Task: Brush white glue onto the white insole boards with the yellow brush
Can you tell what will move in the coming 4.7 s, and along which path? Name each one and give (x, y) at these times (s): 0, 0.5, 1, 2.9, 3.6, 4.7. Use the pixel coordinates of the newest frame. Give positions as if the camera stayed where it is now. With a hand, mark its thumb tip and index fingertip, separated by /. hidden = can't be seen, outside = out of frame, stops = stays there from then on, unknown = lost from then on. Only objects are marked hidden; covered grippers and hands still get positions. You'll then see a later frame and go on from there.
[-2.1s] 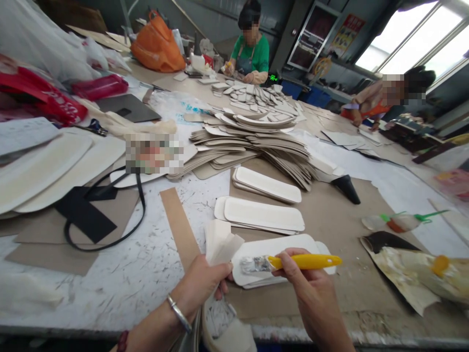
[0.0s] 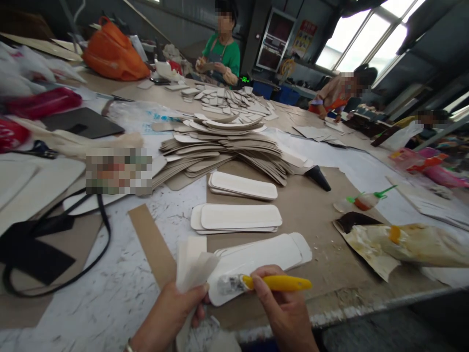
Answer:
yellow-handled glue brush: (265, 283) (326, 256) (318, 262) (325, 269) (234, 259) (295, 247)
bundle of thin white strips: (191, 279) (191, 282) (192, 283) (171, 338) (184, 286) (195, 278)
thin translucent white strip: hidden hidden hidden (316, 295) (264, 284) (252, 271)
left hand: (209, 283)/(206, 303) (211, 285)/(206, 304) (210, 288)/(206, 309) (209, 344)/outside (208, 282)/(201, 305) (217, 281)/(199, 315)
right hand: (262, 279)/(259, 282) (313, 252)/(313, 251) (304, 260)/(304, 257) (298, 264)/(298, 272) (228, 274)/(233, 275) (295, 251)/(295, 250)

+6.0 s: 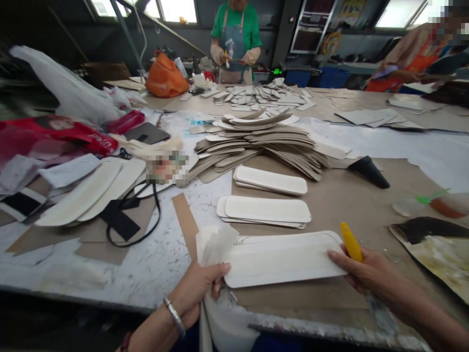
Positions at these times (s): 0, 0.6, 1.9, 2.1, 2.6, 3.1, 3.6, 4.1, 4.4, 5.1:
yellow-handled glue brush: (356, 256) (345, 259) (296, 245) (289, 251) (338, 256) (318, 274) (293, 269) (336, 259) (362, 261) (363, 264)
bundle of thin white strips: (213, 256) (196, 247) (226, 254) (228, 253) (228, 252) (225, 254) stops
white insole board: (284, 262) (270, 252) (263, 209) stops
thin translucent white strip: (284, 262) (270, 253) (263, 209) stops
left hand: (232, 264)/(217, 288) (214, 253)/(199, 274) (242, 258)/(234, 270) (241, 256)/(234, 268) (242, 257)/(230, 281) (241, 261)/(230, 288) (239, 261)/(231, 277) (238, 260)/(230, 283) stops
right hand: (326, 250)/(342, 268) (318, 242)/(327, 256) (303, 235)/(284, 242) (280, 242)/(276, 247) (326, 248)/(326, 251) (306, 264)/(302, 259) (281, 265)/(279, 266) (322, 253)/(321, 253) (345, 254)/(343, 254) (343, 257)/(345, 257)

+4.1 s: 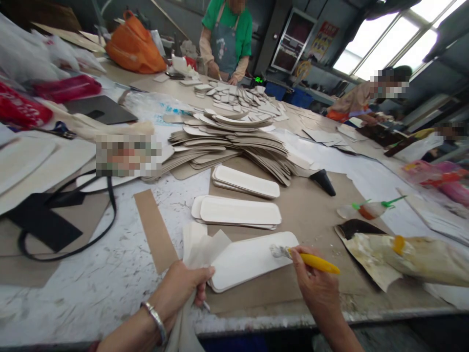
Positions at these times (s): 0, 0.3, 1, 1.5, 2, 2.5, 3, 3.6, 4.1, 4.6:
yellow-handled glue brush: (305, 258) (324, 258) (325, 261) (338, 257) (260, 277) (266, 279) (268, 280) (300, 291) (260, 253) (244, 257)
bundle of thin white strips: (198, 260) (200, 261) (199, 259) (192, 261) (204, 291) (204, 293) (210, 292) (207, 307) (183, 315) (156, 324)
thin translucent white strip: hidden hidden hidden hidden (219, 277) (229, 278) (230, 282) (260, 302) (281, 299) (270, 285)
left hand: (217, 265)/(206, 292) (217, 265)/(207, 292) (218, 267)/(207, 292) (215, 265)/(206, 279) (245, 301)/(239, 299) (237, 290)/(237, 287) (242, 298)/(239, 285) (238, 345)/(243, 309) unknown
right hand: (294, 253)/(293, 253) (312, 253)/(310, 253) (310, 255)/(310, 255) (325, 246)/(316, 248) (232, 276)/(236, 276) (241, 269)/(244, 273) (242, 270)/(242, 273) (278, 267)/(268, 270) (250, 261)/(258, 269) (236, 270)/(245, 273)

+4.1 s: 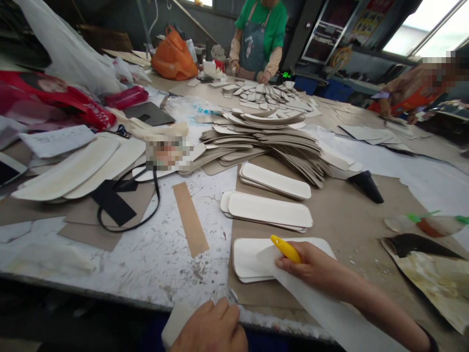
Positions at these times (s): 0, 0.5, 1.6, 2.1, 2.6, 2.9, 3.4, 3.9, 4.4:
yellow-handled glue brush: (289, 252) (271, 255) (330, 250) (320, 249) (350, 254) (340, 256) (332, 261) (326, 261) (342, 258)
bundle of thin white strips: (216, 296) (193, 298) (220, 296) (247, 299) (244, 301) (243, 303) (206, 262) (211, 247) (208, 242)
thin translucent white strip: (315, 301) (301, 286) (282, 254) (278, 257) (283, 254) (280, 256) (279, 257) (274, 254) (278, 254)
right hand: (279, 259)/(287, 268) (264, 265)/(272, 270) (323, 253)/(320, 255) (318, 251)/(323, 254) (350, 257)/(344, 258) (341, 260)/(332, 257) (335, 264)/(324, 254) (325, 262)/(317, 257) (325, 254)/(329, 261)

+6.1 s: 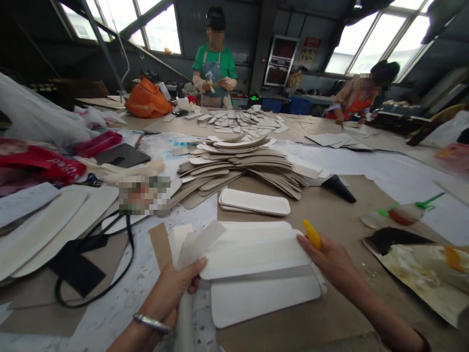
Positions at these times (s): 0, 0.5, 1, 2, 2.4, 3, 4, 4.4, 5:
yellow-handled glue brush: (314, 238) (310, 223) (359, 258) outside outside (307, 349) outside outside (307, 339)
bundle of thin white strips: (186, 260) (195, 239) (196, 259) (200, 312) stops
white insole board: (254, 252) (249, 238) stops
thin translucent white strip: (254, 252) (249, 238) stops
left hand: (208, 257)/(200, 267) (216, 238)/(209, 249) unknown
right hand: (300, 236)/(306, 249) (302, 223)/(306, 230) (369, 230)/(359, 248) outside outside (305, 339)/(289, 325) (285, 338)/(276, 330) outside/(266, 351) (303, 332)/(287, 320)

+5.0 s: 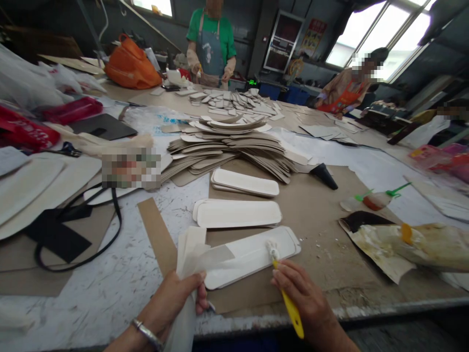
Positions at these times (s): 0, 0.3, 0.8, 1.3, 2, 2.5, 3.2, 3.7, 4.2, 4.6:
yellow-handled glue brush: (284, 289) (305, 281) (223, 311) (242, 309) (312, 279) (291, 299) (233, 266) (365, 288) (259, 267) (218, 259)
bundle of thin white strips: (191, 272) (192, 267) (188, 270) (189, 271) (192, 272) (192, 271) (179, 278) (171, 297) (182, 269) (183, 262)
white insole board: (250, 257) (250, 257) (250, 257) (250, 257) (250, 257) (250, 257) (250, 257) (250, 257) (247, 269) (250, 267)
thin translucent white strip: hidden hidden hidden hidden hidden hidden (198, 263) (327, 253) (283, 282) (257, 299)
left hand: (208, 271)/(204, 295) (210, 272)/(204, 293) (209, 271)/(204, 288) (208, 272)/(204, 295) (210, 273)/(206, 296) (212, 270)/(206, 292) (210, 281)/(203, 290) (198, 293)/(194, 292) (198, 275)/(196, 285) (200, 267)/(201, 276)
right hand: (281, 285)/(268, 276) (301, 276)/(290, 266) (227, 319)/(221, 311) (243, 306)/(236, 297) (306, 274)/(296, 267) (282, 288)/(273, 280) (212, 249)/(217, 254) (335, 233)/(329, 236) unknown

